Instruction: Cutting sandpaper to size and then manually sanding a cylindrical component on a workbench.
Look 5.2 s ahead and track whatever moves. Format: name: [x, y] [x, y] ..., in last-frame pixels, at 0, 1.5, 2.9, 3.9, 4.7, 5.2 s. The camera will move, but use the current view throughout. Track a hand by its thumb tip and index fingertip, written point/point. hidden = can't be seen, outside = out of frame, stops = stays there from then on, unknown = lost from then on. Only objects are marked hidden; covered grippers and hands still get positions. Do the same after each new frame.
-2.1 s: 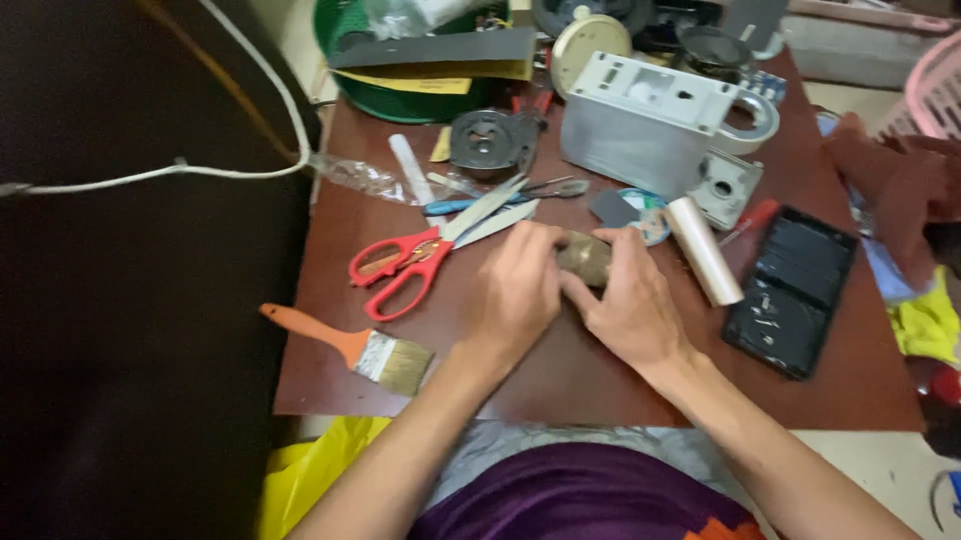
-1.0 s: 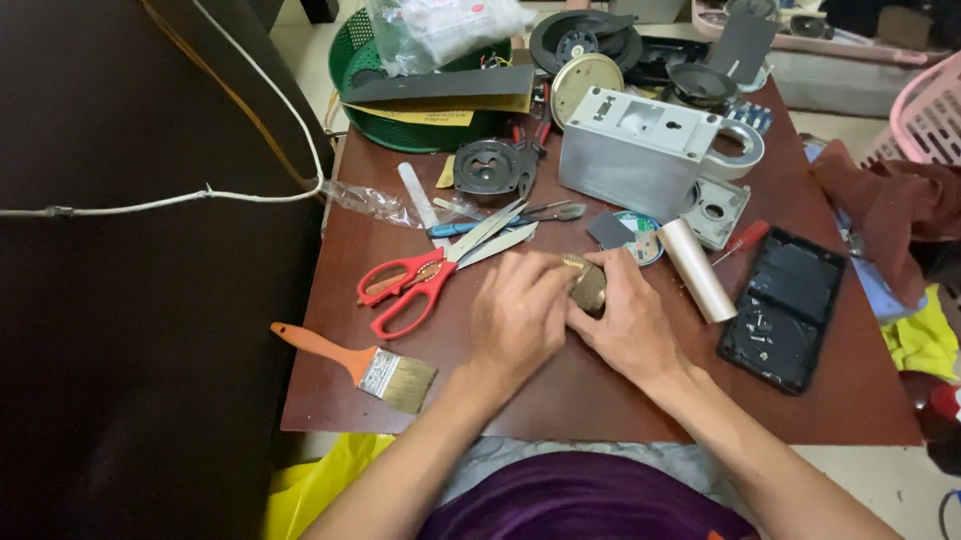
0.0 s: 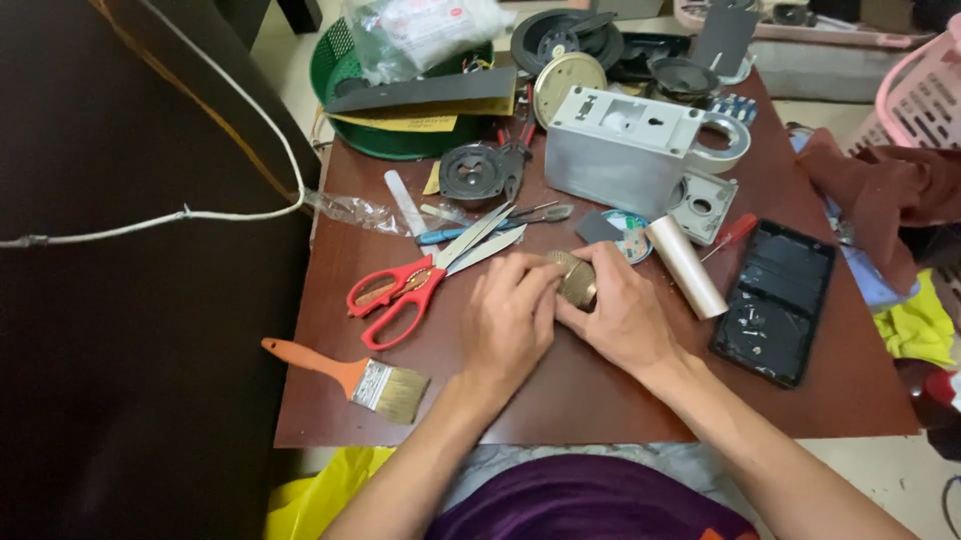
left hand: [553, 284]/[563, 275] [547, 266]/[557, 258] [525, 271]/[511, 263] [527, 265]/[525, 252] [542, 285]/[552, 277] [546, 280]/[551, 278]

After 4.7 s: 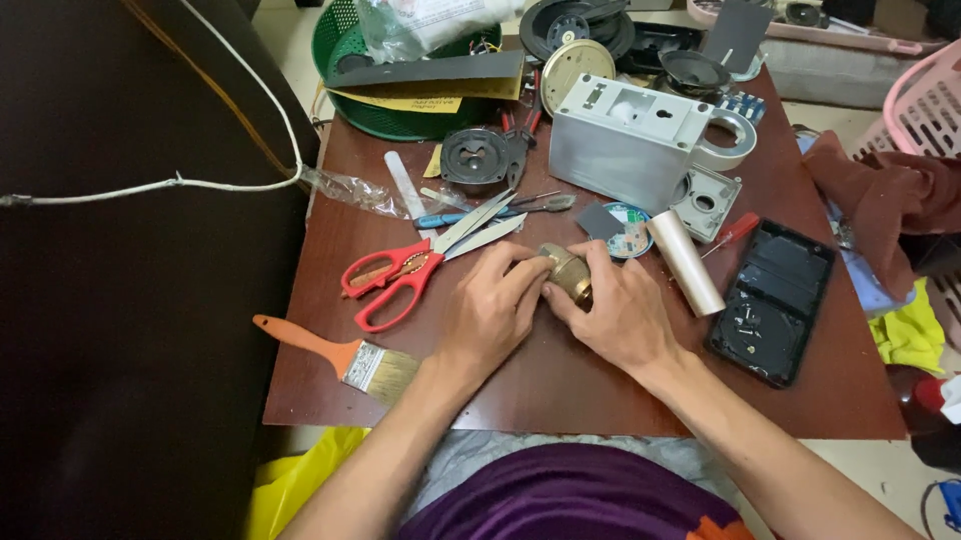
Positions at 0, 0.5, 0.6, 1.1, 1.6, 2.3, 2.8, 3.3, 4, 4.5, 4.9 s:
left hand: [539, 273]/[550, 266] [543, 269]/[549, 267] [528, 256]/[535, 255] [526, 255]/[534, 253] [526, 255]/[534, 251] [524, 255]/[536, 251] [526, 255]/[536, 253] [527, 250]/[533, 248] [540, 261]/[546, 254] [540, 265]/[547, 261] [527, 254]/[532, 249]

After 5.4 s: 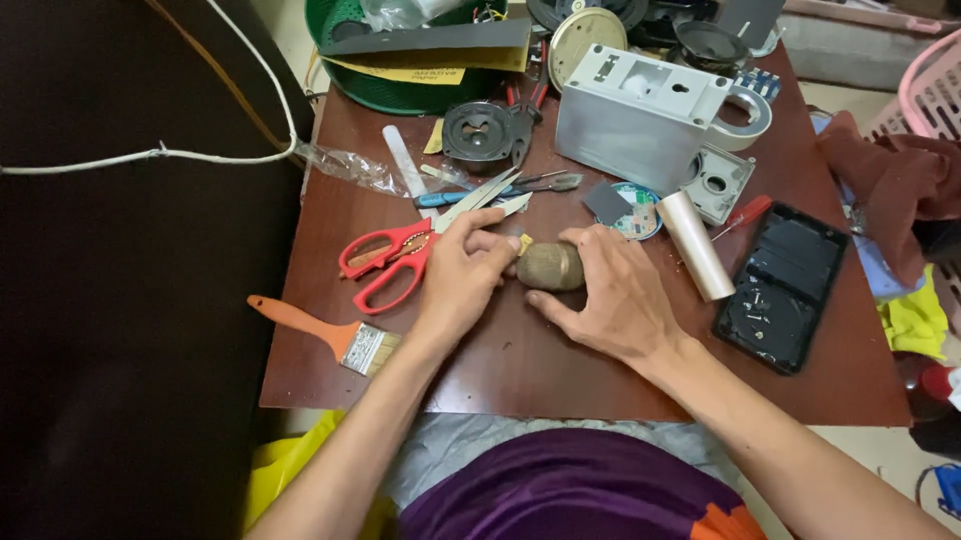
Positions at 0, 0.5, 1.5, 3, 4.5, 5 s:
brass mesh microphone head: [550, 267] [571, 259] [578, 254] [578, 254] [596, 251] [589, 252]
small folded sandpaper piece: [522, 243] [543, 249] hidden hidden [544, 258] [544, 258]
left hand: [514, 246]/[504, 218] [558, 257]/[546, 251] [568, 242]/[558, 244] [567, 227]/[558, 227] [528, 272]/[535, 241] [495, 236]/[481, 222]
right hand: [534, 295]/[563, 240] [542, 273]/[582, 244] [552, 271]/[587, 248] [549, 271]/[593, 242] [568, 263]/[619, 229] [564, 264]/[607, 228]

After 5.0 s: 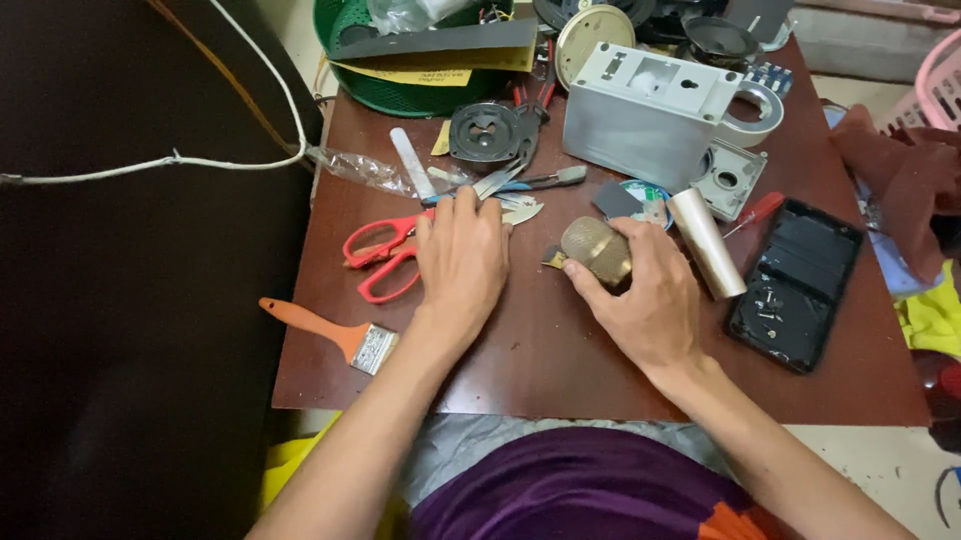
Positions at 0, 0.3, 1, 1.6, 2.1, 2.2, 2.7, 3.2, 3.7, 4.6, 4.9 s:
left hand: [502, 235]/[488, 221] [502, 202]/[514, 184] [552, 229]/[536, 248] [561, 235]/[547, 250] [557, 235]/[547, 240] [553, 233]/[542, 228] [559, 229]/[542, 244] [558, 230]/[543, 241] [564, 241]/[545, 257] [551, 226]/[540, 234] [558, 229]/[540, 244]
right hand: [572, 262]/[616, 225] [570, 263]/[616, 229] [562, 270]/[605, 237] [557, 269]/[603, 241] [556, 265]/[597, 224] [568, 259]/[604, 219] [563, 266]/[601, 238] stops

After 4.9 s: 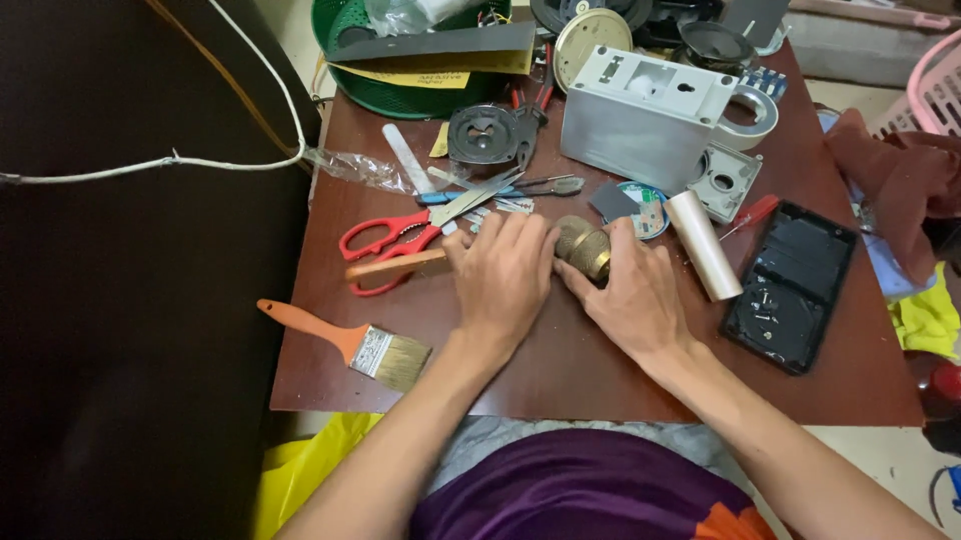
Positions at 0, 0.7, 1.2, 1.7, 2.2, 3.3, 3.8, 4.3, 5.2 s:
brass mesh microphone head: [583, 247] [578, 248] [580, 249] [582, 248] [582, 245] [586, 223] [588, 221] [575, 198] [575, 190]
wooden-handled knife: [449, 255] [444, 265] [449, 261] [448, 257] [455, 261] [391, 252] stops
small black speaker with metal magnet: [483, 135] [483, 135] [483, 135] [483, 135] [483, 135] [483, 135] [486, 132] [509, 201] [556, 236]
left hand: [556, 231]/[538, 246] [546, 235]/[535, 242] [559, 233]/[547, 239] [559, 238]/[547, 250] [562, 240]/[551, 247] [479, 208]/[465, 168] [481, 131]/[481, 123] [489, 220]/[489, 211] [519, 245]/[523, 236]
right hand: [561, 269]/[604, 244] [562, 271]/[598, 237] [558, 270]/[593, 232] [559, 271]/[591, 234] [560, 268]/[595, 233] [578, 249]/[615, 209] [587, 245]/[615, 217] [564, 223]/[601, 194] [546, 264]/[582, 214]

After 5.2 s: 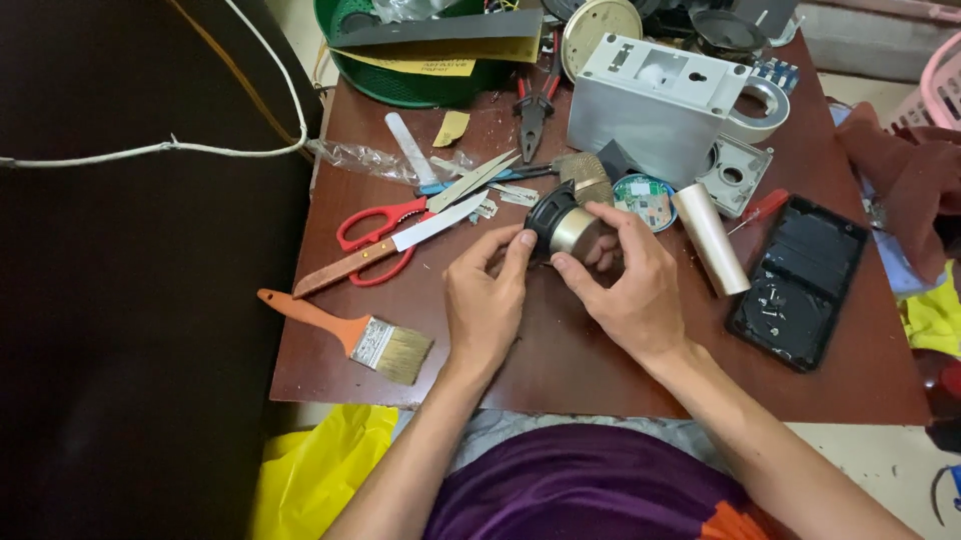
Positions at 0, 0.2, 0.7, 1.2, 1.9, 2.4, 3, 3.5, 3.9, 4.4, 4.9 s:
brass mesh microphone head: [583, 177] [583, 177] [583, 177] [583, 177] [583, 177] [583, 177] [583, 177] [583, 177] [592, 219] [596, 232] [605, 231]
small black speaker with metal magnet: [565, 228] [567, 228] [560, 237] [567, 234] [548, 237] [545, 243] [542, 249] [491, 183] [455, 112] [500, 111] [500, 111]
left hand: [525, 236]/[530, 227] [528, 240]/[533, 231] [528, 258]/[537, 231] [544, 259]/[544, 235] [517, 256]/[521, 228] [513, 262]/[526, 236] [511, 263]/[523, 236] [468, 220]/[464, 199] [448, 136]/[435, 122] [472, 234]/[454, 218] [446, 224]/[442, 214]
right hand: [553, 256]/[590, 205] [560, 256]/[592, 202] [555, 263]/[581, 210] [584, 265]/[576, 227] [575, 261]/[565, 259] [595, 254]/[588, 215] [587, 244]/[583, 230] [578, 216]/[610, 188] [599, 239]/[614, 205] [574, 260]/[618, 219] [579, 237]/[619, 205]

